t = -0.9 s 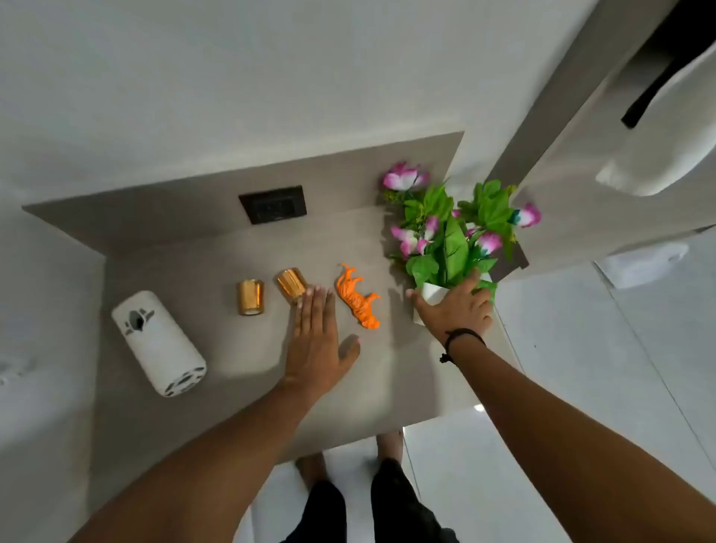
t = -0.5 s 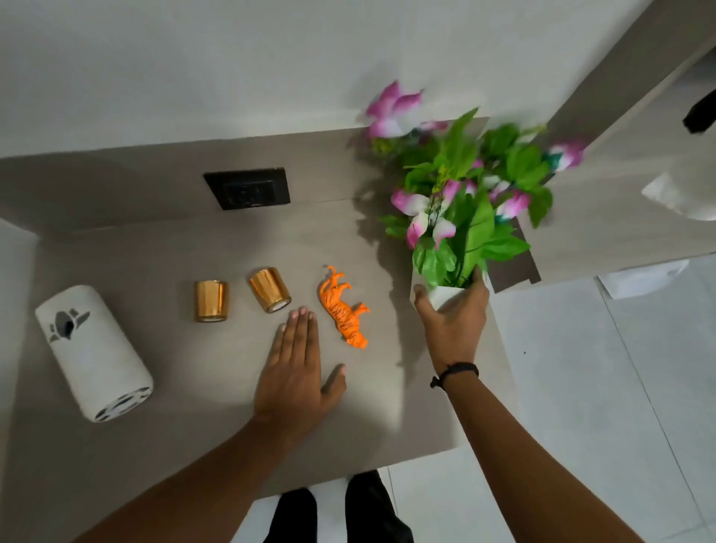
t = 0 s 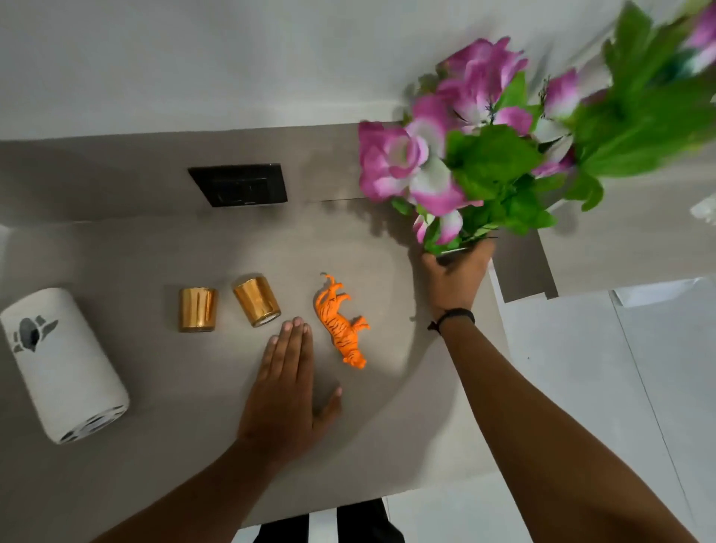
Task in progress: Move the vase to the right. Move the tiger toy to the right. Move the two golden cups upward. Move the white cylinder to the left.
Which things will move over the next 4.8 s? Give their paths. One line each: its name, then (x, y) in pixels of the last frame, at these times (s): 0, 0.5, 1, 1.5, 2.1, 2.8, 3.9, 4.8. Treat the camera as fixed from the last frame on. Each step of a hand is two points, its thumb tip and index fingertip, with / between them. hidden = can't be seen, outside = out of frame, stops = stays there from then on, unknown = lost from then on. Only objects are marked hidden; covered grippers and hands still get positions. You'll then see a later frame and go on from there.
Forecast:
orange tiger toy: (339, 324) (339, 324) (363, 278) (382, 240) stops
golden candle cup: (198, 309) (198, 309) (198, 309) (198, 309) (197, 301) (199, 265) stops
golden candle cup: (256, 300) (256, 300) (256, 300) (256, 300) (254, 292) (293, 247) stops
white cylindrical air freshener: (64, 365) (64, 365) (64, 365) (64, 365) (64, 365) (64, 365) (10, 275) outside
left hand: (333, 382)/(302, 327) (334, 388)/(300, 327) (336, 382)/(300, 326) (335, 380)/(301, 325) (223, 303)/(197, 311) (237, 281)/(157, 251) (75, 290)/outside (53, 254)/outside
right hand: (422, 249)/(461, 231) (339, 371)/(357, 342) (365, 312)/(375, 300) (390, 265)/(405, 269) (227, 308)/(258, 292) (265, 280)/(308, 242) (247, 381)/(255, 321) (247, 383)/(257, 321)

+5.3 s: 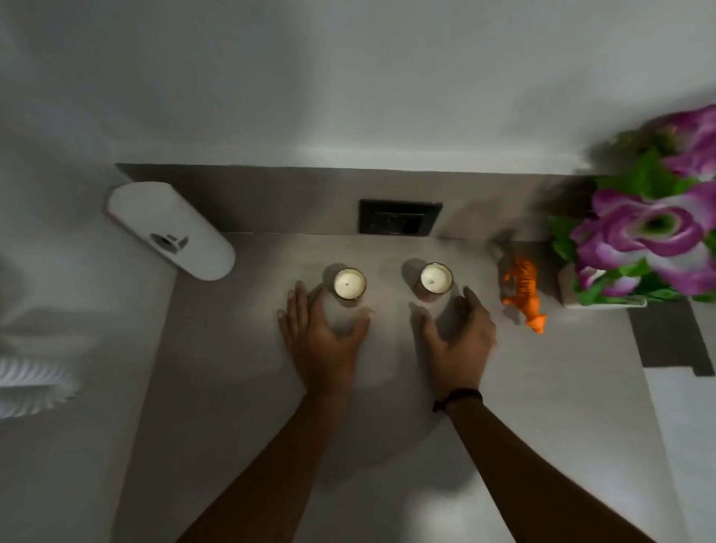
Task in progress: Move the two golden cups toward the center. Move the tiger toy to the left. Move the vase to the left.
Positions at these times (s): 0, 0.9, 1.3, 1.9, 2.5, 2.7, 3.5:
white vase with pink flowers: (649, 235) (649, 235) (649, 235) (649, 235) (649, 235) (649, 235) (661, 218)
orange tiger toy: (525, 292) (525, 292) (525, 292) (523, 289) (509, 276) stops
golden candle cup: (349, 287) (358, 250) stops
golden candle cup: (434, 281) (435, 249) stops
left hand: (366, 312)/(320, 292) (372, 261)/(337, 252) (397, 307)/(330, 275) (432, 362)/(413, 306) stops
right hand: (421, 311)/(463, 292) (415, 261)/(439, 246) (420, 296)/(457, 277) (520, 304)/(529, 305) (508, 290)/(517, 290) (502, 292)/(522, 290) (565, 294)/(607, 299)

